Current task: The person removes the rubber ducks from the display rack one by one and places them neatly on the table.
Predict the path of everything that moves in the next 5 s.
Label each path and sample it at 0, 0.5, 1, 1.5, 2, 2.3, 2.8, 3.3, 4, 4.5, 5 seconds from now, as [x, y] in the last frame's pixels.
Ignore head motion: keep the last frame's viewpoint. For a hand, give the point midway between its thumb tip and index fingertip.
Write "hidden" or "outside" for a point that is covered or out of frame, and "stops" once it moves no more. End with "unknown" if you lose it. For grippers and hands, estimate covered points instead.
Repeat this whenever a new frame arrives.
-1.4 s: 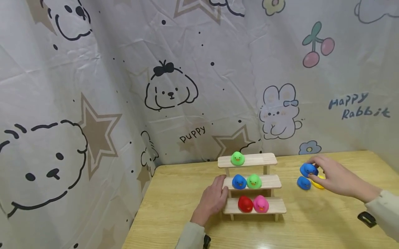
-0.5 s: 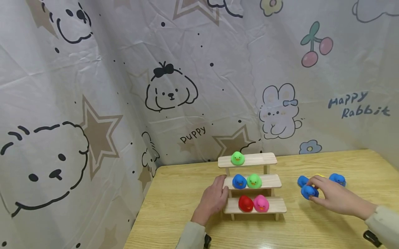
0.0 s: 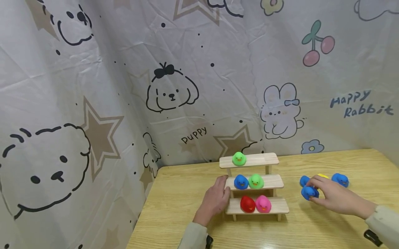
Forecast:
blue rubber duck: [310, 193] [311, 191] [311, 192] [310, 192] [308, 191] [307, 190] [307, 191] [308, 188] [313, 191] [317, 193] [318, 197]
right hand: [303, 192] [304, 190] [304, 191] [303, 190] [303, 190] [302, 189] [303, 189] [303, 188] [307, 190] [311, 192] [312, 195]

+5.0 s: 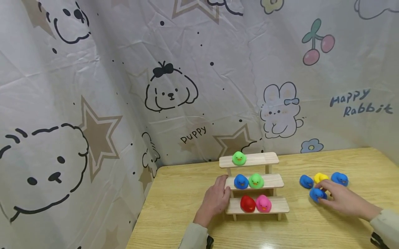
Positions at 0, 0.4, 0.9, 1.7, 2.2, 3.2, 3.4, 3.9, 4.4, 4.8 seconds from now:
green rubber duck: [256, 181] [256, 181] [256, 181] [256, 181] [256, 181] [268, 181] [277, 180] [305, 182] [320, 186] [321, 186]
right hand: [311, 195] [311, 197] [311, 199] [281, 184] [255, 177] [262, 180] [272, 180] [298, 182] [312, 186] [314, 186]

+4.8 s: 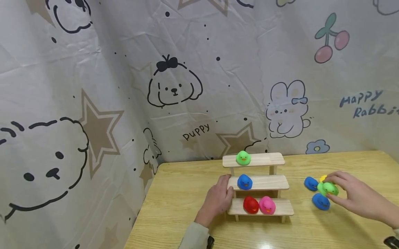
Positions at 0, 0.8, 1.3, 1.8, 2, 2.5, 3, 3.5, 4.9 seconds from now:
green rubber duck: [328, 190] [337, 196] [339, 199] [335, 202] [335, 201] [336, 199] [338, 197] [345, 196] [344, 205]
right hand: [321, 189] [327, 196] [329, 198] [325, 201] [325, 200] [325, 197] [327, 196] [334, 195] [334, 202]

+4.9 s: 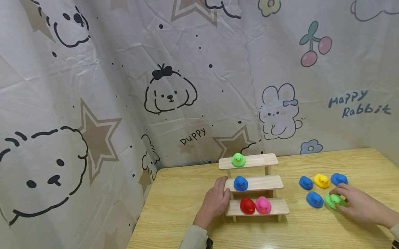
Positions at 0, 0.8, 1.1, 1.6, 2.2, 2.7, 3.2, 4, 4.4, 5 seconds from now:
pink rubber duck: [263, 205] [263, 205] [263, 205] [263, 205] [263, 206] [267, 202] [293, 194] [344, 189] [349, 189] [343, 187]
right hand: [327, 200] [324, 199] [326, 195] [279, 206] [257, 206] [262, 203] [288, 195] [337, 190] [340, 189] [336, 189]

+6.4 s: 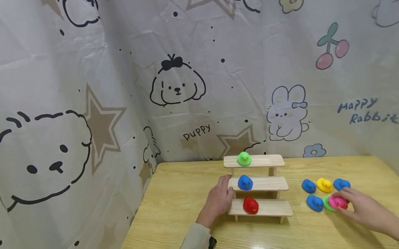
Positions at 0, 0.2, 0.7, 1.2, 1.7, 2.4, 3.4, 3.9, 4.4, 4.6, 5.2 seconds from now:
pink rubber duck: [338, 202] [334, 201] [337, 196] [350, 197] [352, 202] stops
green rubber duck: [244, 159] [244, 159] [244, 159] [244, 159] [244, 159] [244, 159] [245, 158] [280, 166] [323, 192] [327, 209] [328, 221]
right hand: [329, 203] [327, 203] [330, 197] [341, 197] [343, 200] [334, 188] [241, 158] [274, 168] [317, 194] [319, 211] [319, 222]

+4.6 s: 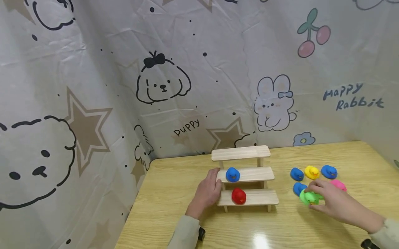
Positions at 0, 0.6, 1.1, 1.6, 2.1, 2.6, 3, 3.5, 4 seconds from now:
green rubber duck: [309, 197] [311, 208] [309, 208] [309, 207] [308, 208] [308, 208] hidden hidden hidden
right hand: [303, 199] [304, 209] [303, 209] [304, 209] [298, 203] [270, 187] [247, 178] [233, 174] [231, 175]

